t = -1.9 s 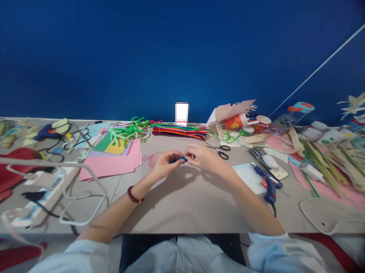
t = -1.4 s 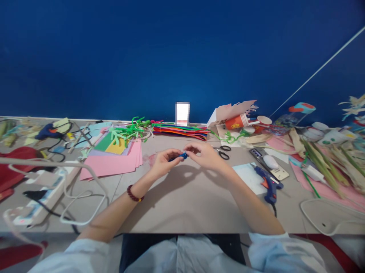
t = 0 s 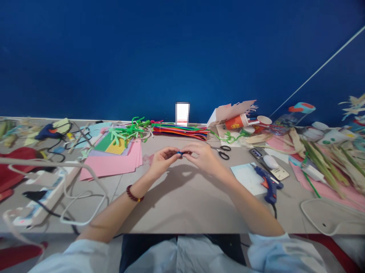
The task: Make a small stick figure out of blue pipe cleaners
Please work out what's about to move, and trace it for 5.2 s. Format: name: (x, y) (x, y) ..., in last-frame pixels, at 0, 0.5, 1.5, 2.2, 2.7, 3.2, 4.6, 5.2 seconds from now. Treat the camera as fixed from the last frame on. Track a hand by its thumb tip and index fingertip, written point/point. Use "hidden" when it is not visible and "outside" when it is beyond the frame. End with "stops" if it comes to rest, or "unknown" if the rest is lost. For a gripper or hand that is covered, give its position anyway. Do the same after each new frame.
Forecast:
left hand: (181, 155)/(179, 152) (179, 153)/(177, 151) (179, 154)/(175, 147) (177, 151)/(173, 144) (177, 151)/(174, 148) (173, 151)/(174, 151) stops
right hand: (184, 154)/(179, 155) (183, 152)/(179, 150) (182, 150)/(178, 148) (181, 150)/(178, 146) (178, 152)/(177, 146) (180, 150)/(176, 147) (180, 153)/(176, 150) (179, 153)/(180, 146)

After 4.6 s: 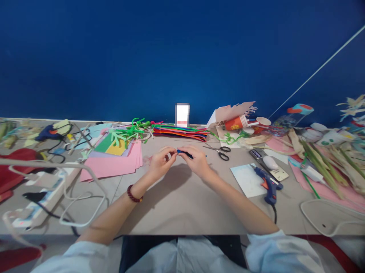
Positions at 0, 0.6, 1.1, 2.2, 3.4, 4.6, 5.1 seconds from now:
left hand: (176, 154)/(177, 155) (175, 152)/(176, 153) (175, 152)/(178, 147) (176, 152)/(177, 149) (175, 155)/(177, 154) (175, 155)/(178, 154) (176, 153)/(176, 152)

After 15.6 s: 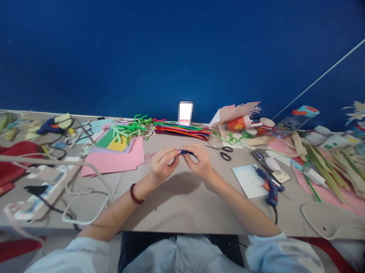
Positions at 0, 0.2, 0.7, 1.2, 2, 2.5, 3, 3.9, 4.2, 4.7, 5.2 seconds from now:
left hand: (177, 156)/(180, 153) (176, 157)/(181, 155) (176, 156)/(180, 154) (177, 154)/(178, 151) (176, 155)/(180, 154) (176, 154)/(181, 151) (177, 153)/(181, 151) (179, 152)/(181, 146) (181, 156)/(183, 149) (183, 157)/(185, 154) (183, 156)/(182, 146)
right hand: (185, 155)/(179, 150) (185, 155)/(179, 151) (185, 157)/(177, 151) (186, 153)/(181, 149) (184, 155)/(177, 150) (184, 153)/(179, 148) (185, 154)/(178, 149) (185, 153)/(183, 149) (186, 155)/(186, 148) (188, 154)/(185, 157) (186, 153)/(183, 153)

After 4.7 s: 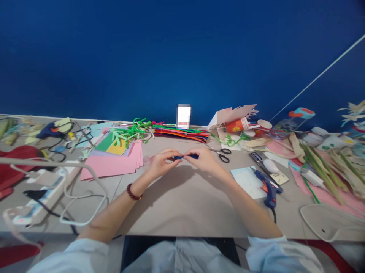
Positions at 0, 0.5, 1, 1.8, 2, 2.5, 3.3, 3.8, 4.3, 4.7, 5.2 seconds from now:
left hand: (181, 160)/(183, 156) (180, 158)/(180, 148) (176, 153)/(174, 152) (175, 155)/(175, 155) (175, 155)/(176, 155) (175, 155)/(176, 155) (175, 157)/(178, 157) (177, 158)/(178, 150) (177, 153)/(177, 149) (179, 156)/(181, 153) (182, 163)/(182, 159)
right hand: (185, 157)/(183, 160) (184, 156)/(181, 156) (183, 154)/(181, 151) (182, 155)/(179, 152) (182, 155)/(179, 152) (181, 156)/(178, 151) (182, 156)/(177, 154) (182, 154)/(178, 152) (183, 151)/(183, 149) (187, 153)/(182, 152) (185, 159)/(183, 159)

